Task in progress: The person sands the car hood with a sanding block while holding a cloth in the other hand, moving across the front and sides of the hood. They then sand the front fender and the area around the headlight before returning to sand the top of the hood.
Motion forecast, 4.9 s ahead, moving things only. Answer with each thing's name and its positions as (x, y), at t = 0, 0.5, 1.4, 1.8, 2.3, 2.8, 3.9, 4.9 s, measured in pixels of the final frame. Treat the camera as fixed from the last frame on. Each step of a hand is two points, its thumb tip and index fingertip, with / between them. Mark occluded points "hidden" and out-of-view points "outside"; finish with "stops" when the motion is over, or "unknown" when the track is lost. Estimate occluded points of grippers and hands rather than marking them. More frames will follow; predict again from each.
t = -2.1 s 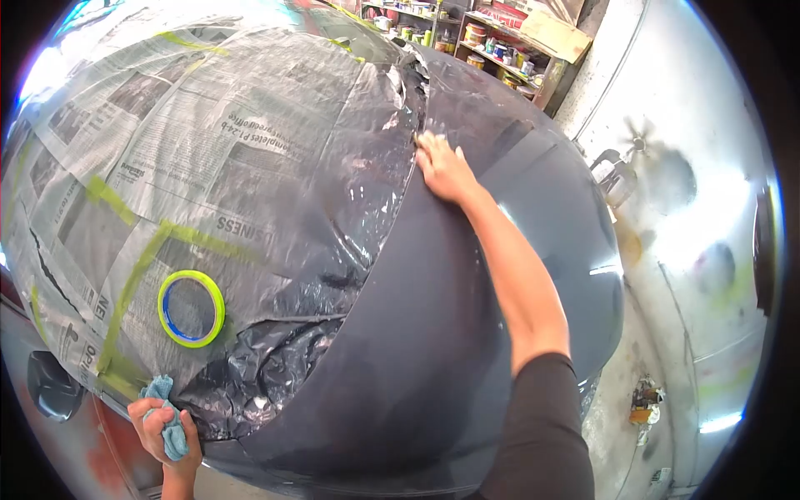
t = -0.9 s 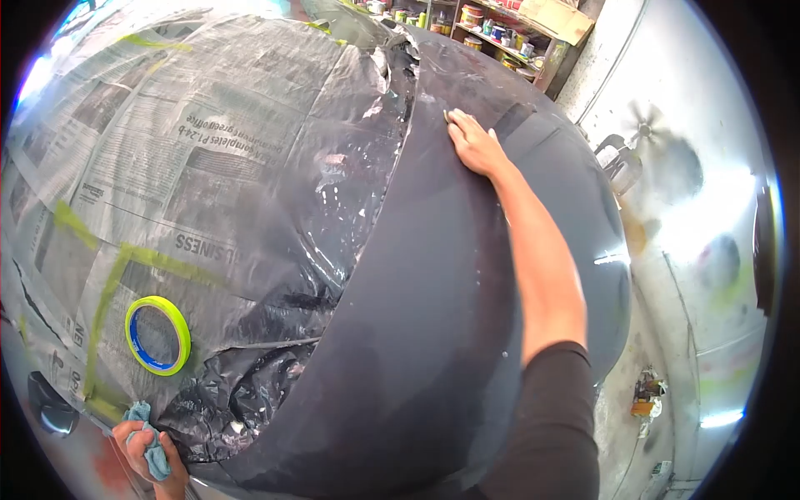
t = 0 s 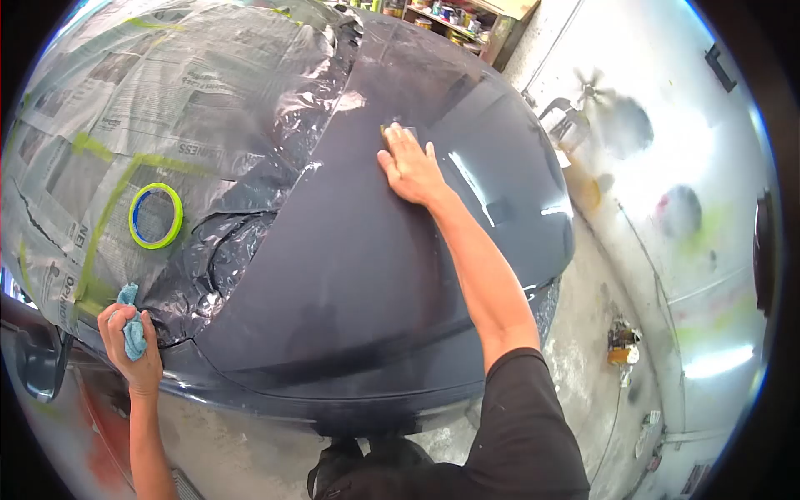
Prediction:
yellow sanding block: (385, 131) (387, 131) (386, 100) (371, 148) (399, 116) (366, 121) (355, 114) (337, 132)
right hand: (380, 163)/(386, 137) (397, 143)/(398, 123) (385, 113)/(388, 94) (387, 167)/(379, 140) (410, 133)/(403, 116) (383, 134)/(370, 119) (368, 126)/(357, 108) (343, 156)/(342, 128)

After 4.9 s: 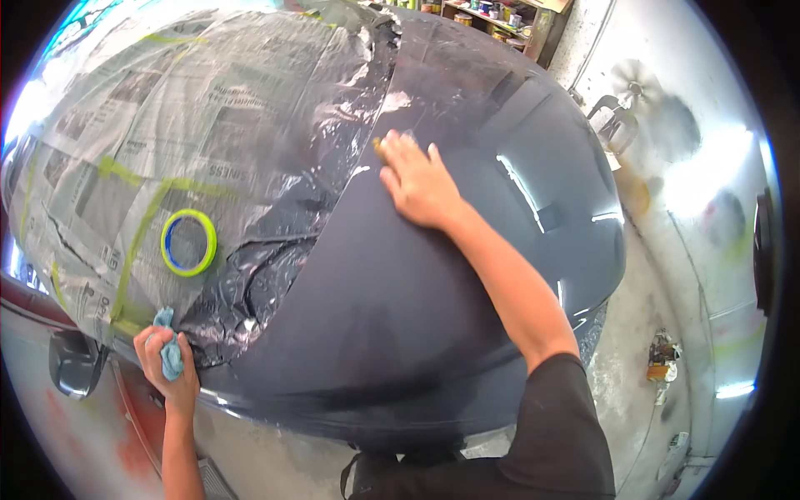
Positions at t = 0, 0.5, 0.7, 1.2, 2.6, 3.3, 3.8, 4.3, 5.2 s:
light blue cloth: (170, 349) (169, 349) (171, 349) (172, 352) (531, 298) (348, 239) stops
yellow sanding block: (379, 147) (318, 245) (325, 326) (425, 322) (472, 355) (468, 215) (454, 237) (420, 277) (446, 257)
left hand: (178, 338)/(167, 336) (178, 336)/(166, 335) (180, 336)/(167, 334) (180, 338)/(166, 338) (523, 299)/(531, 290) (358, 236)/(349, 222) stops
right hand: (385, 175)/(384, 143) (338, 282)/(325, 240) (356, 359)/(334, 318) (424, 358)/(434, 317) (474, 372)/(476, 335) (476, 237)/(479, 198) (474, 253)/(461, 235) (439, 310)/(429, 273) (460, 296)/(461, 246)

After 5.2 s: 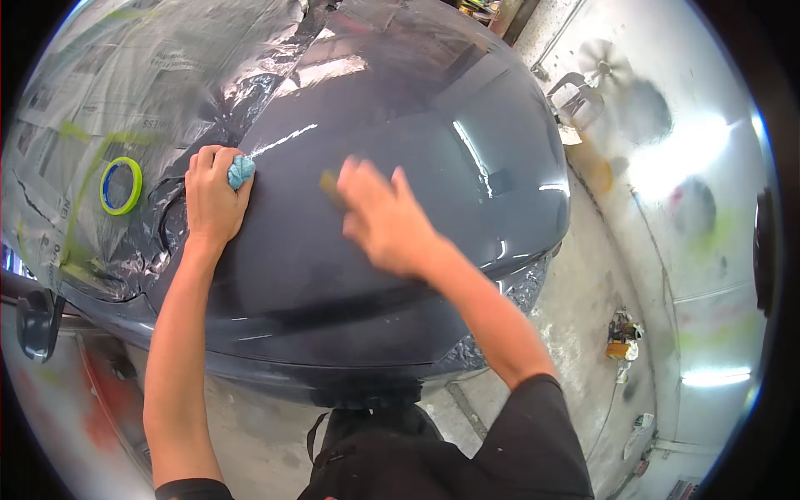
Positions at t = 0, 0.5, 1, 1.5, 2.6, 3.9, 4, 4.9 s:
yellow sanding block: (331, 186) (334, 208) (433, 94) (316, 176) (374, 100) (339, 47) (334, 35) hidden
right hand: (349, 227)/(345, 175) (353, 233)/(346, 191) (416, 91)/(412, 85) (343, 204)/(325, 176) (381, 124)/(379, 95) (345, 55)/(342, 43) (337, 41)/(338, 31) (250, 244)/(249, 196)

